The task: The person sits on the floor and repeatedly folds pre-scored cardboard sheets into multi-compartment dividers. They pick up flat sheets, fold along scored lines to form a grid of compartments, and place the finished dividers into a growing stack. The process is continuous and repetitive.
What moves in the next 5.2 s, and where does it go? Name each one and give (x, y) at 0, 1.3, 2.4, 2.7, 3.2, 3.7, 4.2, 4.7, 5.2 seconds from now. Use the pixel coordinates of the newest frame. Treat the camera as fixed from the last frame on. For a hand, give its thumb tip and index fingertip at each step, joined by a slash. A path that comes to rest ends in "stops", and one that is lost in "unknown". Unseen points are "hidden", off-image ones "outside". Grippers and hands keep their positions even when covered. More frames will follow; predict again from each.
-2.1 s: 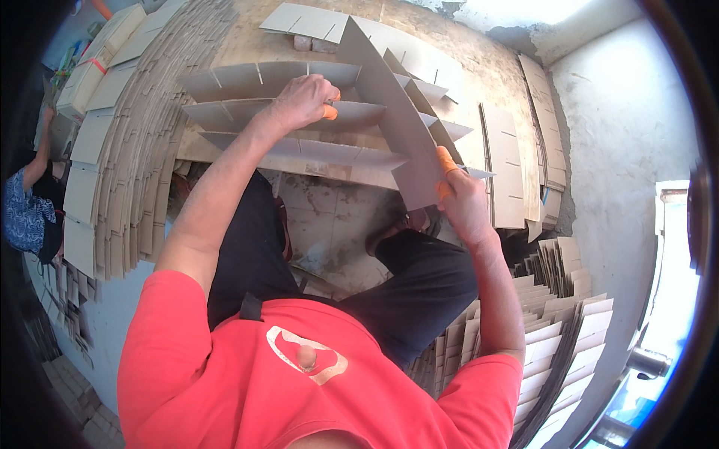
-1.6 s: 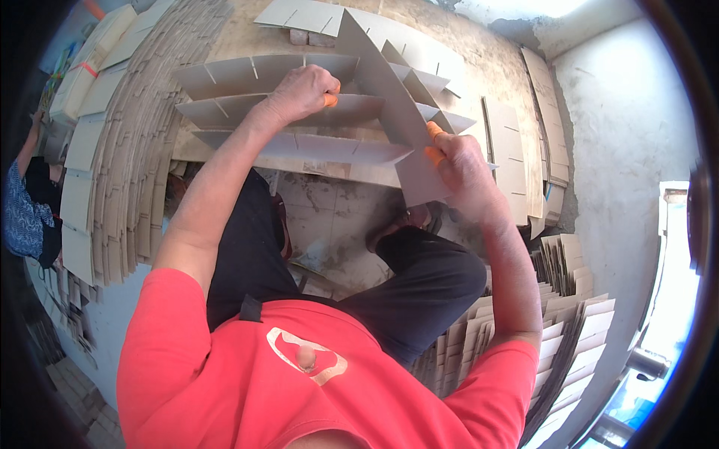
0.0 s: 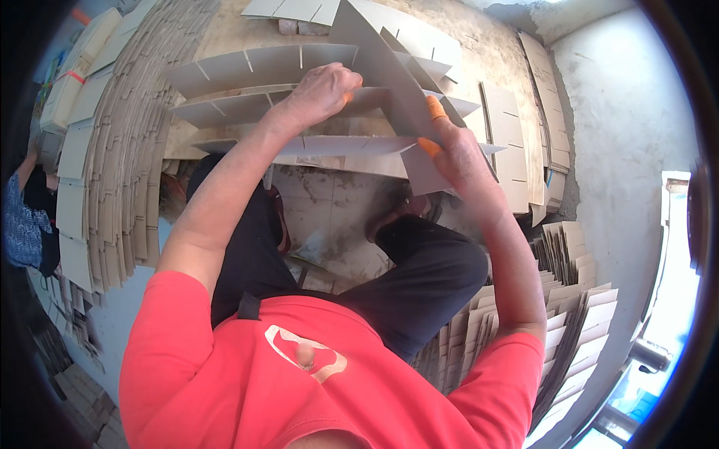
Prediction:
cardboard divider grid: (315, 103) (340, 101) (352, 100) (348, 101) (321, 104) (305, 101) (309, 103) (319, 90) (335, 102)
short slotted cardboard strip: (390, 95) (396, 104) (398, 115) (397, 113) (396, 107) stops
short slotted cardboard strip: hidden (509, 144) (509, 144) (506, 144) (502, 98) (359, 91) (338, 100) (332, 91) (352, 116)
left hand: (342, 92)/(353, 86) (375, 139)/(376, 132) (369, 147)/(369, 131) (357, 145)/(359, 127) (313, 150)/(311, 123) (314, 137)/(308, 138) (320, 138)/(314, 137) (322, 135)/(318, 131) (317, 148)/(316, 119)
right hand: (432, 141)/(428, 106) (419, 166)/(419, 119) (480, 207)/(495, 195) (489, 201)/(495, 194) (521, 147)/(537, 123) (428, 140)/(428, 115) (398, 148)/(396, 104) (386, 146)/(378, 114) (404, 146)/(411, 118)

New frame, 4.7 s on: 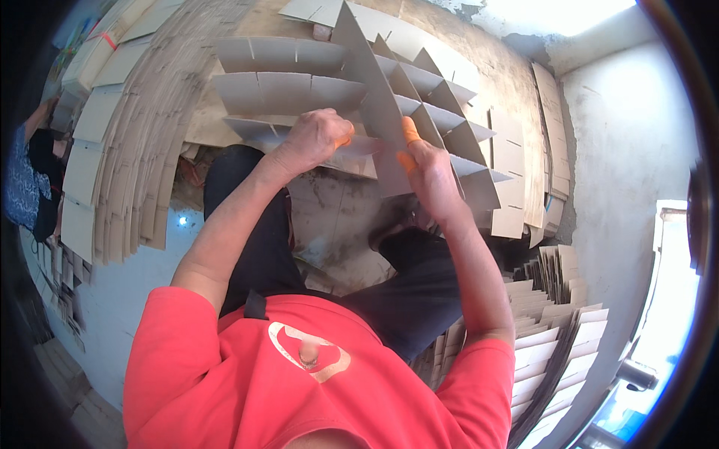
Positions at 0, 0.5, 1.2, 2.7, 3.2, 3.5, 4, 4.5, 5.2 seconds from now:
cardboard divider grid: (351, 99) (366, 112) (379, 117) (347, 108) (353, 106) (360, 110) (371, 112) (374, 112) (355, 88)
short slotted cardboard strip: (376, 101) (389, 125) (380, 123) hidden (370, 113) (379, 116) (377, 116) (382, 117) hidden
short slotted cardboard strip: (508, 172) (508, 172) (510, 161) (330, 92) (326, 105) (318, 110) (315, 108) (323, 107) hidden
short slotted cardboard strip: hidden hidden hidden hidden (508, 169) (508, 169) (505, 161) (531, 172) (286, 76)
left hand: (349, 142)/(345, 137) (344, 153)/(346, 126) (333, 155)/(334, 130) (304, 135)/(302, 132) (310, 133)/(306, 130) (300, 138)/(302, 124) (296, 140)/(298, 121) (291, 139)/(292, 107) (262, 128)/(264, 120)
right hand: (408, 158)/(404, 129) (424, 161)/(433, 136) (504, 214)/(505, 215) (367, 140)/(368, 101) (342, 162)/(344, 128) (497, 151)/(510, 138) (493, 220)/(499, 220) (522, 214)/(530, 215) (327, 124)/(332, 63)

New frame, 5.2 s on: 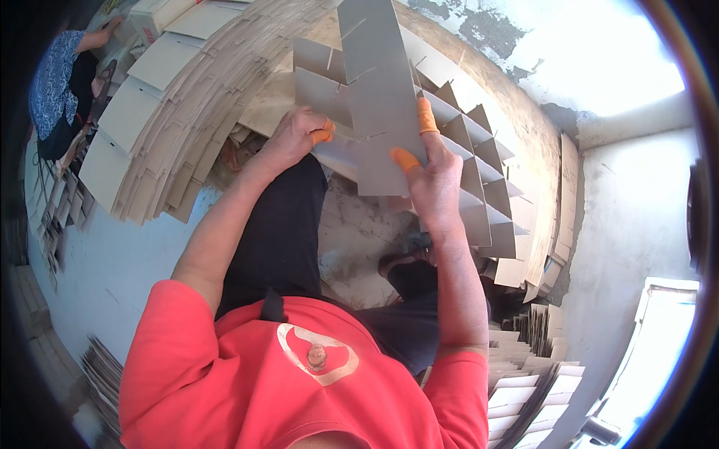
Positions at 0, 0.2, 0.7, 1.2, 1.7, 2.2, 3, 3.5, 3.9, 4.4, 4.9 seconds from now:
cardboard divider grid: (421, 126) (418, 130) (411, 125) (400, 128) (409, 134) (457, 131) hidden hidden hidden hidden hidden
short slotted cardboard strip: (380, 99) (366, 96) (355, 89) (346, 102) (343, 101) hidden hidden hidden hidden hidden hidden
short slotted cardboard strip: hidden hidden hidden hidden hidden (523, 225) (523, 225) (526, 215) (534, 211) (570, 197) (558, 179)
long slotted cardboard strip: (444, 73) (444, 73) (444, 73) (444, 73) (444, 73) (444, 73) (444, 73) (444, 73) (442, 83) (450, 88) (425, 107)
left hand: (326, 135)/(331, 128) (329, 137)/(330, 130) (332, 135)/(332, 129) (341, 134)/(340, 126) (354, 138)/(387, 83) (406, 102)/(422, 94) (236, 26)/(234, 3) (451, 135)/(468, 114) (460, 116)/(467, 110) (478, 116)/(481, 110) (463, 139)/(478, 135)
right hand: (401, 154)/(423, 102) (384, 149)/(403, 101) (374, 140)/(386, 92) (355, 158)/(356, 126) (441, 120)/(475, 111) (578, 240)/(590, 234) (482, 247)/(496, 254) (498, 262)/(497, 264) (514, 259)/(517, 269) (538, 225)/(533, 230) (522, 201)/(515, 206)

